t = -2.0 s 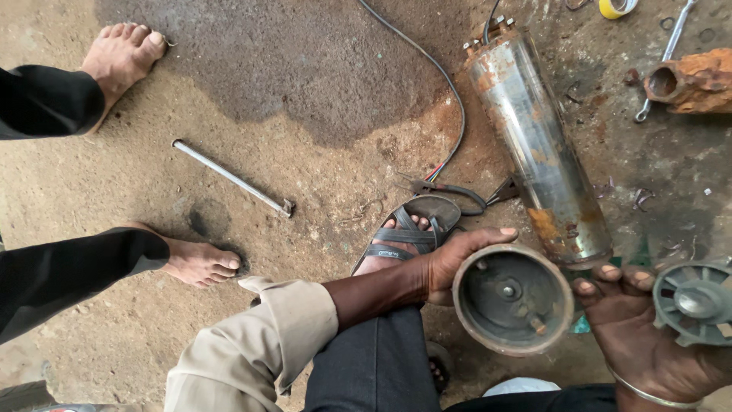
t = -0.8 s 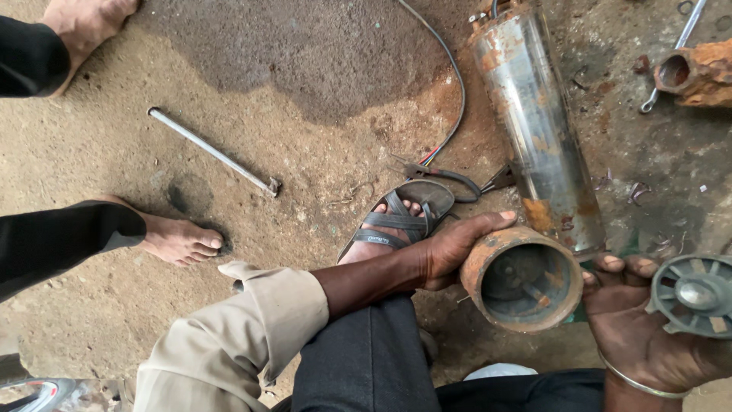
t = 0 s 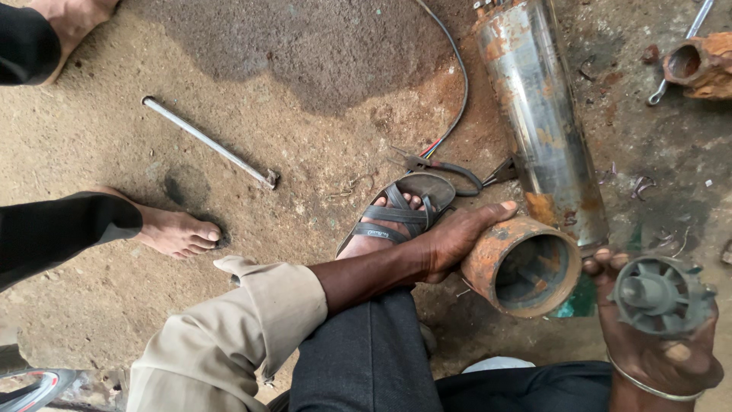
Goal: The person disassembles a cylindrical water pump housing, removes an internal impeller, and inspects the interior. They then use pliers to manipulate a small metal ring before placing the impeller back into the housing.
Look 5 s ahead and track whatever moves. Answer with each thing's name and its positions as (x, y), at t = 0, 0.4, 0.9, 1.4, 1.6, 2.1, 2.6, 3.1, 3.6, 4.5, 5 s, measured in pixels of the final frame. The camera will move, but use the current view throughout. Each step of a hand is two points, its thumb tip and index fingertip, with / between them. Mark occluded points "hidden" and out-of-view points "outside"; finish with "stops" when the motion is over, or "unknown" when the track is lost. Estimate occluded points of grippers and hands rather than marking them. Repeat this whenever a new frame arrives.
rusty cylindrical pump housing: (523, 268) (520, 267) (519, 270) (512, 274) (510, 276) (502, 274) (495, 271) (486, 268) (462, 262) (449, 252) (451, 252)
grey finned impeller: (657, 296) (648, 297) (646, 301) (530, 284) (528, 277) (510, 273) (507, 270) (497, 265) (459, 252) (443, 245) (443, 244)
left hand: (506, 204)/(518, 232) (506, 203)/(517, 230) (506, 206)/(519, 235) (504, 211)/(519, 237) (505, 212)/(523, 242) (502, 211)/(517, 239) (495, 208)/(515, 233) (487, 206)/(504, 235) (459, 203)/(474, 226) (435, 196)/(450, 214) (437, 193)/(448, 209)
right hand: (670, 350)/(642, 276) (650, 345)/(636, 272) (641, 344)/(644, 271) (523, 317)/(567, 266) (512, 303)/(564, 261) (499, 307)/(540, 263) (498, 306)/(538, 259) (485, 297)/(528, 249) (454, 281)/(484, 229) (441, 278)/(466, 224) (442, 276)/(461, 219)

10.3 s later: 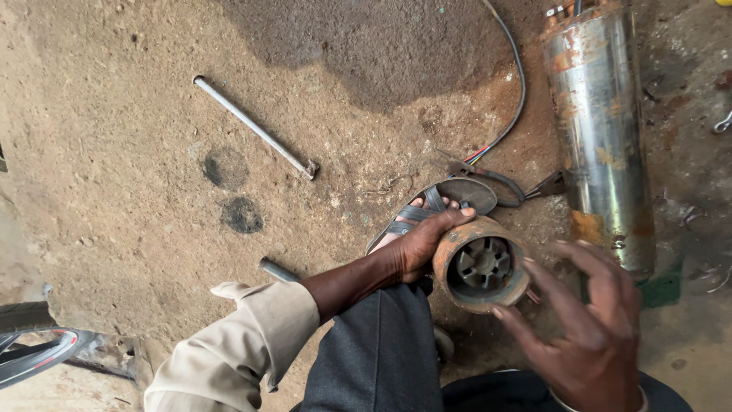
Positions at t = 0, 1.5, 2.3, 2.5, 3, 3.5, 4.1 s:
right hand: (502, 315)/(531, 262) (473, 294)/(505, 247) (473, 293)/(510, 249) stops

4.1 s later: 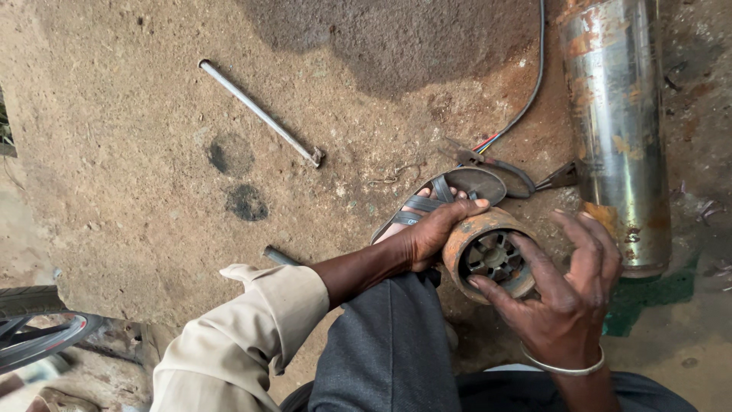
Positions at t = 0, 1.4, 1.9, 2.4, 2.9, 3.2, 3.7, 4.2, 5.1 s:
rusty cylindrical pump housing: (489, 255) (489, 257) (489, 256) (493, 256) (495, 254) (491, 252) (492, 258) (496, 260) (502, 265)
grey finned impeller: (495, 256) (494, 257) (496, 257) (498, 255) (590, 272) (641, 260) (636, 264) (631, 265) (549, 345)
left hand: (480, 202)/(497, 220) (483, 202)/(499, 226) (486, 202)/(502, 224) (486, 201)/(503, 224) (482, 197)/(498, 219) (479, 196)/(493, 218) (485, 200)/(491, 219) (485, 203)/(499, 228) (501, 210)/(505, 234)
right hand: (477, 281)/(519, 241) (475, 284)/(517, 241) (475, 282)/(518, 240) (480, 289)/(512, 251) (615, 290)/(611, 248) (704, 285)/(654, 240) (701, 261)/(643, 236) (648, 287)/(659, 235) (532, 348)/(525, 274)

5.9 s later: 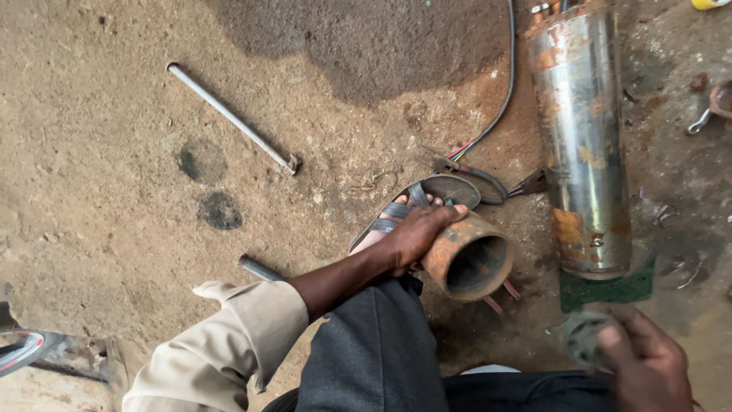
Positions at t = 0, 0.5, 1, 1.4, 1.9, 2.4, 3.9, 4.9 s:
rusty cylindrical pump housing: (469, 256) (465, 257) (455, 259) (458, 263) (466, 286) (465, 277) (443, 260) (478, 275)
grey finned impeller: (587, 338) (592, 319) (582, 329) (563, 326) (489, 288) (474, 276) (472, 272) (488, 283)
left hand: (460, 209)/(461, 233) (454, 205)/(472, 231) (447, 206)/(471, 245) (452, 209)/(475, 247) (473, 229)/(482, 258) (472, 223)/(482, 253) (452, 215)/(469, 239) (511, 231)/(481, 238)
right hand: (602, 324)/(591, 305) (641, 326)/(586, 291) (610, 356)/(592, 324) (567, 354)/(581, 293) (474, 308)/(503, 272) (464, 306)/(477, 278) (465, 299)/(476, 265) (499, 282)/(500, 264)

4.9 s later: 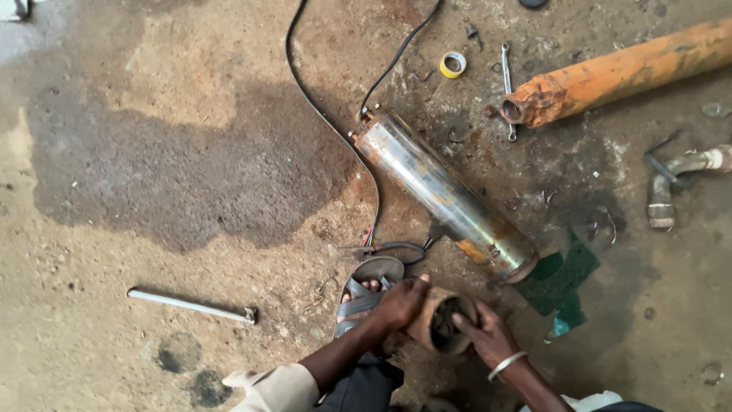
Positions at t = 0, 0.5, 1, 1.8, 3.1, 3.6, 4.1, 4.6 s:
rusty cylindrical pump housing: (443, 320) (535, 346) (516, 345) (542, 320) stops
grey finned impeller: (448, 323) (537, 346) (528, 346) (546, 323) stops
small metal ring piece: (471, 32) (471, 32) (486, 104) (522, 280) (372, 281) (357, 271) (362, 265) (363, 256)
red-handled pliers: (451, 326) (451, 326) (451, 326) (451, 326) (421, 318) (420, 301) (399, 282) (400, 284)
left hand: (427, 273)/(422, 289) (429, 92)/(434, 77) (444, 43)/(448, 40) (489, 268)/(503, 268) (362, 284)/(368, 263) (351, 268)/(350, 253) (363, 265)/(360, 254) (368, 261)/(368, 253)
right hand: (455, 317)/(454, 301) (548, 339)/(554, 318) (545, 372)/(549, 338) (503, 287)/(514, 263) (450, 332)/(431, 304) (438, 335)/(422, 310) (416, 323)/(403, 280) (413, 330)/(400, 291)

